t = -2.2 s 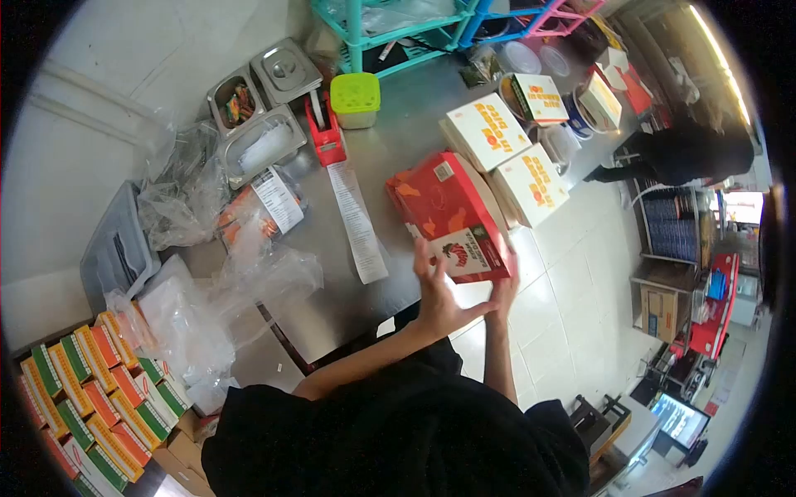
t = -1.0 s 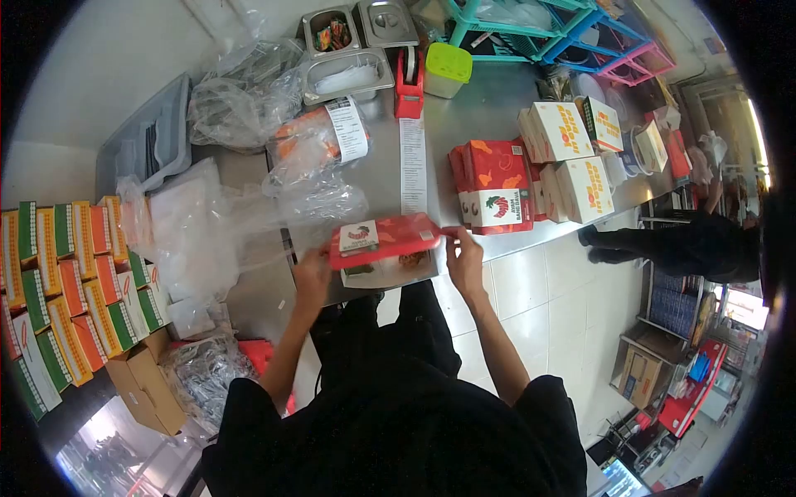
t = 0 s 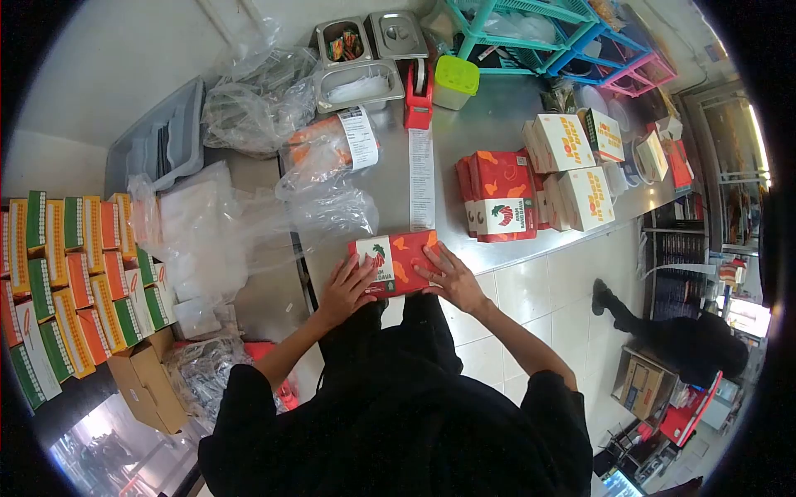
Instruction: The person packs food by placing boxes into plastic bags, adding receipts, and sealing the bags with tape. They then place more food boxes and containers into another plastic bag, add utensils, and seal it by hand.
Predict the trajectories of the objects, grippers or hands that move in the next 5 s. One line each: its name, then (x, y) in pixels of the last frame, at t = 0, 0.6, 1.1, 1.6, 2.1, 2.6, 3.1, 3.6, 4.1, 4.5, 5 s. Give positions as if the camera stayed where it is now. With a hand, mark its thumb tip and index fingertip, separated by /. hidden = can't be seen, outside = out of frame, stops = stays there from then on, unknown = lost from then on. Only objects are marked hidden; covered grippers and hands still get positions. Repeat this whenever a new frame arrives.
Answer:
red meal box: (396, 263) (396, 276) (420, 260) (388, 291) (388, 291) (388, 291) (427, 227) (428, 224) (326, 256) (370, 242) (373, 231)
red meal box: (505, 193) (505, 193) (505, 193) (505, 193) (505, 193) (505, 193) (505, 193) (505, 193) (505, 193) (505, 193) (493, 213)
large clear plastic bag: (318, 216) (318, 216) (336, 230) (297, 259) (338, 256) (328, 293) (324, 284) (339, 297) (329, 289) (336, 280) (348, 263)
left hand: (375, 298)/(373, 267) (317, 265)/(314, 251) (289, 232)/(282, 225) (245, 277)/(229, 261) (233, 288)/(230, 284) (202, 280)/(201, 266) (245, 300)/(248, 300) (266, 304)/(253, 294) (327, 270)/(297, 231) unknown
right hand: (428, 288)/(418, 265) (400, 310)/(384, 266) (415, 286)/(438, 239) (385, 238)/(374, 208) (480, 240)/(480, 229) (470, 312)/(456, 279) (407, 245)/(437, 202) (411, 234)/(432, 188) (323, 284)/(337, 240) (346, 258)/(359, 215) (472, 237)/(516, 211)

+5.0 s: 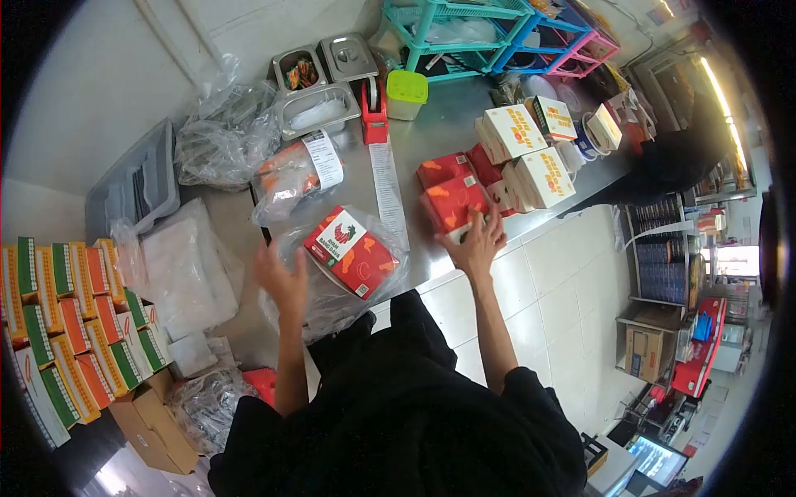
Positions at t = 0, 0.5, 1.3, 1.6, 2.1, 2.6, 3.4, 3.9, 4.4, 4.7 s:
red meal box: (458, 207) (320, 303) (291, 270) stops
red meal box: (445, 175) (445, 175) (445, 175) (445, 175) (452, 201) (455, 206) (353, 238) stops
large clear plastic bag: (330, 276) (301, 282) (332, 254) (336, 272) (309, 244) (291, 270) (301, 268) (307, 258) stops
stack of white snack boxes: (511, 132) (511, 132) (511, 132) (511, 132) (511, 132) (511, 132) (511, 132) (511, 132) (446, 157) (423, 161)
white snack box with orange lettering: (546, 176) (546, 176) (546, 176) (546, 176) (546, 176) (546, 176) (546, 176) (545, 176) (541, 195) (545, 194)
left hand: (302, 254)/(274, 242) (261, 307)/(266, 311) (275, 274)/(252, 260) (258, 319)/(256, 331) (173, 298)/(187, 287) (199, 329)/(206, 314) (177, 343)/(202, 301) (520, 98)/(479, 77) (451, 140)/(444, 146) (418, 140)/(402, 144)
right hand: (442, 233)/(479, 202) (337, 305)/(332, 256) (369, 198)/(376, 190) (415, 231)/(422, 214) (432, 239)/(456, 211) (437, 238)/(494, 194) (349, 279)/(366, 259) (563, 181)/(564, 194) (548, 204)/(550, 203) (551, 202)/(544, 199)

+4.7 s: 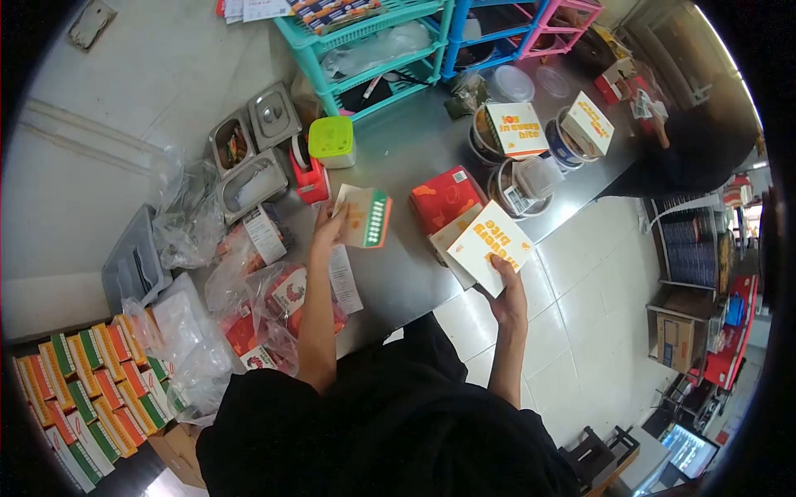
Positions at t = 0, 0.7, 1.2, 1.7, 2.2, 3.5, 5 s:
red meal box: (450, 205) (450, 205) (451, 214) (409, 297) (382, 329) (302, 310) (290, 307)
large clear plastic bag: (259, 329) (259, 329) (259, 329) (259, 329) (266, 343) (309, 309) (266, 322)
white snack box with orange lettering: (491, 247) (367, 199) (337, 189) stops
white snack box with orange lettering: (458, 248) (364, 228) (344, 225) stops
left hand: (344, 200)/(338, 201) (319, 200)/(325, 198) (301, 212)/(311, 212) (385, 311)/(377, 299) (186, 379)/(173, 377) (309, 354)/(304, 327) (148, 407)/(152, 399)
right hand: (496, 259)/(497, 246) (369, 208)/(392, 186) (440, 237)/(487, 201) (395, 308)/(420, 272) (348, 349)/(379, 288) (349, 283)/(347, 270) (269, 286)/(251, 266)

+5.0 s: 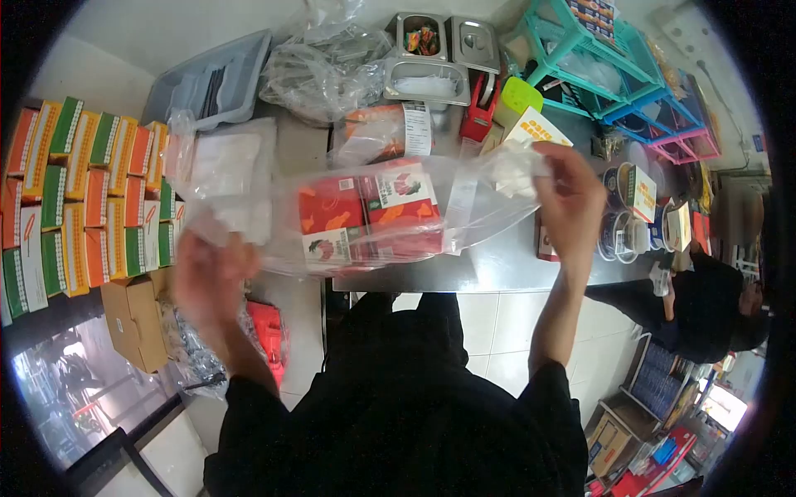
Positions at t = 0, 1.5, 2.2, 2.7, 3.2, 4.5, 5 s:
red meal box: (547, 236) (408, 152) (316, 231) stops
large clear plastic bag: (379, 214) (302, 224) (351, 214) (369, 232) stops
clear disposable plastic gloves: hidden hidden hidden (606, 67) (609, 73) (625, 87) (625, 123)
left hand: (188, 235)/(210, 224) (217, 226)/(236, 188) (221, 249)/(224, 217) (134, 226)/(147, 199) (607, 92)/(599, 85) (603, 73)/(595, 75) (621, 112)/(614, 110)
right hand: (541, 179)/(543, 151) (348, 266)/(348, 211) (390, 263)/(403, 230) (611, 95)/(611, 96) (602, 83)/(599, 84) (648, 112)/(645, 112) (640, 133)/(638, 133)

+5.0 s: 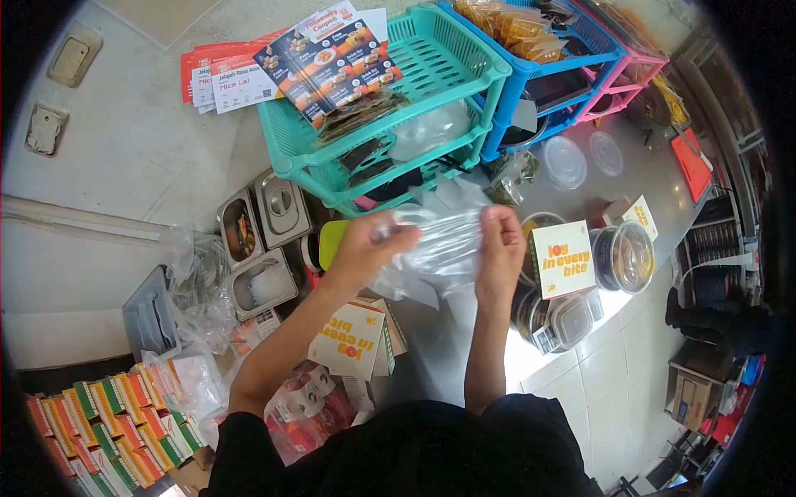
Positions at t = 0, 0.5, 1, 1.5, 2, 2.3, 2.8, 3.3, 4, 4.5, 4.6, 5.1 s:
large clear plastic bag: (302, 414) (302, 414) (302, 414) (302, 414) (302, 414) (302, 414) (302, 414) (302, 414) (296, 402) (266, 429) stops
clear disposable plastic gloves: (435, 246) (390, 263) (356, 271) (427, 255) (435, 198) (512, 160) (492, 203) (353, 354) (265, 387) (282, 345) (282, 342) (280, 350)
left hand: (416, 237)/(414, 228) (368, 242)/(365, 221) (322, 202)/(333, 199) (428, 251)/(425, 232) (382, 182)/(387, 177) (357, 142)/(359, 133) (322, 220)/(334, 210) (223, 438)/(252, 386) (242, 451)/(232, 444) outside stops
right hand: (490, 213)/(489, 215) (408, 270)/(411, 249) (463, 218)/(464, 210) (455, 239)/(452, 236) (515, 182)/(507, 182) (541, 178)/(533, 162) (523, 219)/(515, 204) (385, 384)/(364, 371) (273, 423)/(277, 392) (273, 372)/(275, 362) (269, 368)/(270, 359) (258, 381)/(259, 371)

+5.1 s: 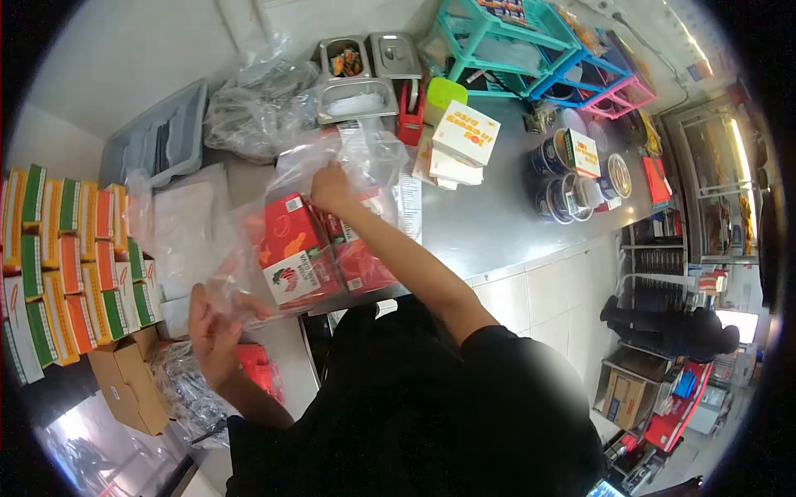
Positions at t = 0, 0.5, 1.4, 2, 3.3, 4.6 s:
large clear plastic bag: (311, 242) (308, 234) (306, 245) (306, 246) (303, 237) (329, 226)
white snack box with orange lettering: (466, 133) (466, 133) (466, 133) (466, 133) (457, 122) (341, 208)
clear disposable plastic gloves: (354, 162) (354, 169) (348, 177) (348, 177) (348, 177) hidden
left hand: (239, 323)/(227, 294) (234, 262)/(209, 228) (224, 257)/(209, 236) (222, 255)/(209, 238) (202, 273)/(202, 238) (379, 279)/(375, 255)
right hand: (309, 194)/(311, 186) (326, 213)/(327, 185) (410, 184)/(411, 161) (417, 204)/(415, 195) (447, 144)/(471, 101) (449, 172)/(452, 121)

